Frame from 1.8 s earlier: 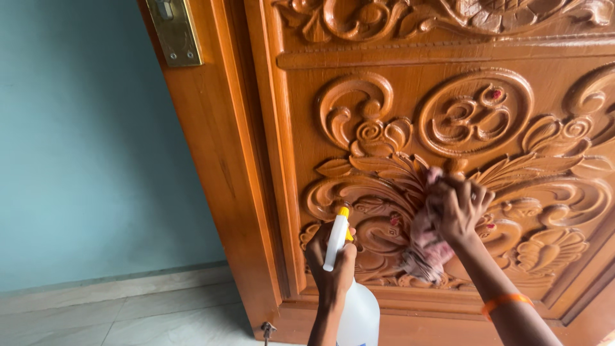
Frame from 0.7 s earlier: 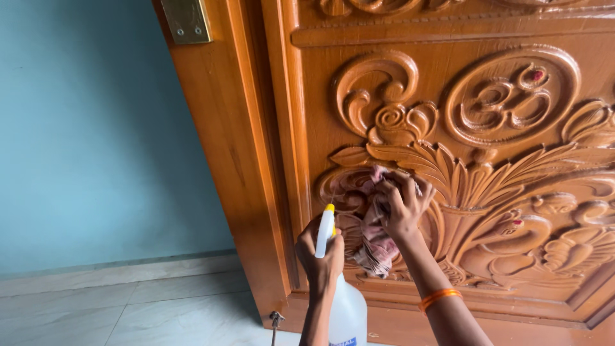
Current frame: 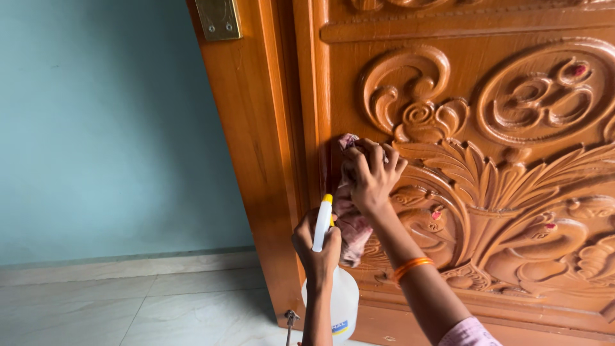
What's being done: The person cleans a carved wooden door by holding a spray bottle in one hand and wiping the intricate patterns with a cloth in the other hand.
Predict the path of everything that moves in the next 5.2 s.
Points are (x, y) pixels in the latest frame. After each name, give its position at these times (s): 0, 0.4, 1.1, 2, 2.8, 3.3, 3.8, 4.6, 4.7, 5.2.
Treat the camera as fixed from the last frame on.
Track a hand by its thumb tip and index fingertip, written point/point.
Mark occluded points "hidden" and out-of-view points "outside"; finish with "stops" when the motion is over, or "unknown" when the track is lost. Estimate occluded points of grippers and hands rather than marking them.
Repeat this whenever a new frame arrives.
white spray bottle with yellow nozzle: (340, 286) (330, 286) (325, 285) (341, 283) (350, 282) (351, 282) (349, 282) (367, 282) (372, 284) (387, 281)
pink patterned cloth: (352, 216) (350, 254) (363, 252) (374, 250) (370, 239) (380, 250) (393, 243) (393, 256) (410, 252) (422, 249)
left hand: (329, 229)/(328, 213) (317, 227)/(318, 216) (305, 224)/(305, 211) (325, 223)/(325, 208) (330, 221)/(328, 206) (332, 223)/(331, 208) (335, 226)/(334, 209) (354, 225)/(356, 209) (358, 228)/(363, 210) (374, 225)/(378, 207)
right hand: (346, 166)/(354, 154) (329, 212)/(330, 206) (330, 206)/(326, 199) (360, 206)/(364, 199) (357, 185)/(361, 181) (373, 209)/(369, 197) (373, 198)/(375, 187) (390, 216)/(384, 205) (420, 206)/(417, 195) (398, 204)/(400, 197)

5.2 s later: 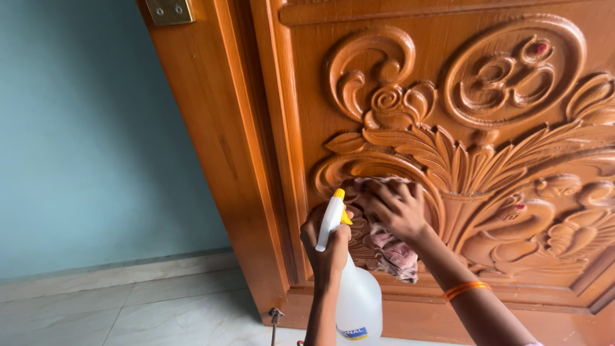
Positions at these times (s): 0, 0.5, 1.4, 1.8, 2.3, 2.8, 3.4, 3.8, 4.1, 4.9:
white spray bottle with yellow nozzle: (355, 283) (353, 284) (339, 288) (335, 290) (328, 294) (303, 315) (282, 310) stops
pink patterned cloth: (392, 245) (392, 239) (395, 248) (365, 261) (381, 267) (341, 259) (324, 271) (324, 273) (334, 268) (339, 277)
left hand: (339, 227)/(342, 208) (342, 227)/(346, 208) (329, 232)/(334, 214) (325, 232)/(327, 211) (316, 237)/(320, 218) (299, 247)/(299, 245) (269, 249)/(270, 237) stops
right hand: (366, 200)/(367, 194) (375, 197)/(384, 184) (378, 207)/(384, 202) (360, 217)/(359, 210) (357, 239)/(361, 226) (332, 229)/(325, 218) (312, 248)/(301, 234) (303, 249)/(295, 237) (310, 233)/(301, 219) (322, 258)/(315, 242)

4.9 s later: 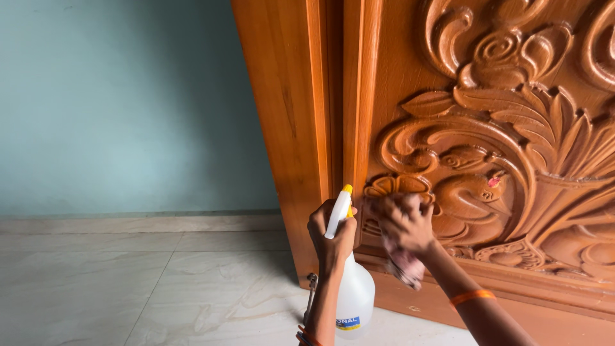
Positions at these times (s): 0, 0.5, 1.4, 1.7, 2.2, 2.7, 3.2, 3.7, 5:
white spray bottle with yellow nozzle: (353, 278) (349, 276) (336, 287) (328, 283) (327, 283) (323, 284) (339, 283) (353, 278) (377, 284)
pink patterned cloth: (400, 255) (388, 272) (373, 248) (356, 169) (370, 279) (345, 209) (370, 284) (375, 265) (413, 261)
left hand: (345, 216)/(348, 205) (341, 216)/(345, 205) (324, 225)/(327, 209) (316, 222)/(318, 207) (316, 223)/(319, 207) (313, 224)/(315, 209) (332, 224)/(334, 208) (349, 219)/(353, 208) (377, 226)/(382, 213)
right hand: (383, 232)/(379, 215) (369, 251)/(361, 235) (357, 227)/(351, 212) (338, 109)/(324, 86) (361, 265)/(353, 262) (343, 190)/(333, 175) (367, 278)/(362, 273) (368, 253)/(361, 234) (403, 243)/(406, 224)

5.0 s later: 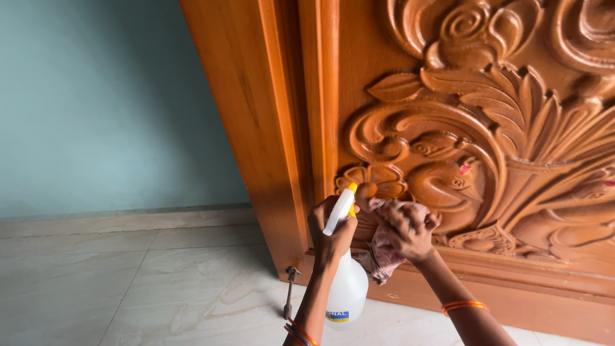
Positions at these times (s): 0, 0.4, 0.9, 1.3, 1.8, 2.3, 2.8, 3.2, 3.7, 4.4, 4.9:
white spray bottle with yellow nozzle: (348, 273) (379, 291) (381, 282) (390, 281) (391, 281) (391, 278) (386, 278) (393, 277) (405, 276) (406, 277) (432, 282)
pink patterned cloth: (385, 247) (422, 262) (416, 243) (452, 254) (439, 255) (438, 243) (482, 225) (450, 256) (419, 267) (431, 268) (489, 224)
left hand: (347, 215)/(352, 201) (396, 231)/(400, 216) (401, 225)/(404, 214) (396, 221)/(402, 206) (395, 221)/(400, 204) (395, 219)/(400, 201) (388, 220)/(395, 207) (399, 219)/(406, 202) (412, 217)/(417, 204) (410, 222)/(418, 211) (447, 232)/(451, 217)
right hand: (376, 230)/(377, 211) (431, 242)/(426, 228) (422, 212)/(418, 196) (456, 222)/(458, 204) (462, 235)/(468, 212) (415, 203)/(412, 184) (485, 178)/(488, 161) (469, 228)/(475, 208) (408, 246)/(407, 233) (422, 254)/(419, 244) (506, 190)/(516, 168)

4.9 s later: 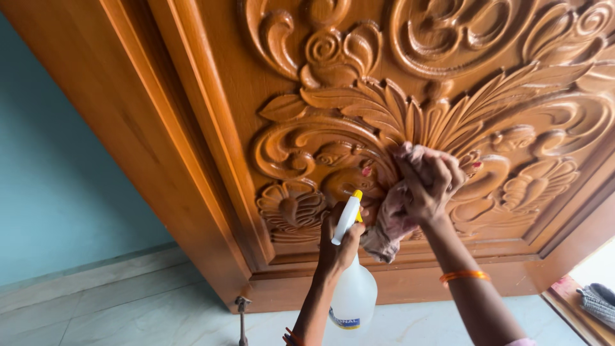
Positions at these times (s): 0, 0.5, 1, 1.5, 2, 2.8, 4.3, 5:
white spray bottle with yellow nozzle: (354, 279) (379, 277) (411, 255) (405, 259) (414, 239) (397, 242) (379, 238) (381, 244)
pink patterned cloth: (393, 211) (417, 235) (450, 177) (431, 192) (425, 203) (417, 172) (405, 179) (420, 170)
left hand: (358, 227)/(361, 212) (394, 216)/(395, 209) (410, 205)/(416, 193) (404, 205)/(409, 194) (405, 181)/(409, 169) (388, 192)/(391, 174) (368, 188)/(371, 169) (373, 193)/(380, 171)
right hand: (402, 177)/(404, 157) (417, 212)/(416, 200) (480, 126)/(480, 110) (444, 148)/(449, 134) (419, 161)/(419, 148) (402, 124)/(400, 99) (369, 137)/(351, 117) (399, 122)/(389, 97)

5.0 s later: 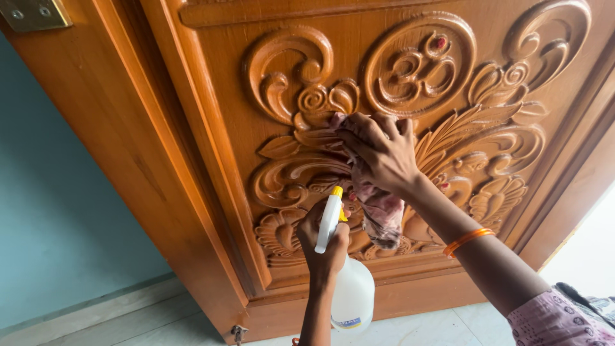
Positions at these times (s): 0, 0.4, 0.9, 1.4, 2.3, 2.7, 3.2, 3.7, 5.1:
white spray bottle with yellow nozzle: (350, 275) (353, 276) (358, 277) (374, 267) (389, 266) (392, 268) (402, 267) (417, 241) (412, 252)
pink patterned cloth: (380, 200) (383, 202) (403, 205) (394, 201) (445, 184) (449, 185) (420, 176) (429, 232) (452, 160)
left hand: (337, 226)/(342, 205) (340, 226)/(344, 201) (344, 227)/(349, 208) (362, 221)/(366, 202) (380, 219)/(386, 202) (383, 220)/(390, 204) (397, 218)/(404, 203) (427, 169)/(423, 166) (417, 188)/(425, 182)
right hand: (356, 157)/(343, 136) (370, 146)/(364, 122) (398, 166)/(396, 144) (395, 165)/(392, 146) (449, 120)/(436, 112) (442, 133)/(441, 120) (446, 133)/(451, 110) (417, 193)/(419, 175) (468, 109)/(476, 75)

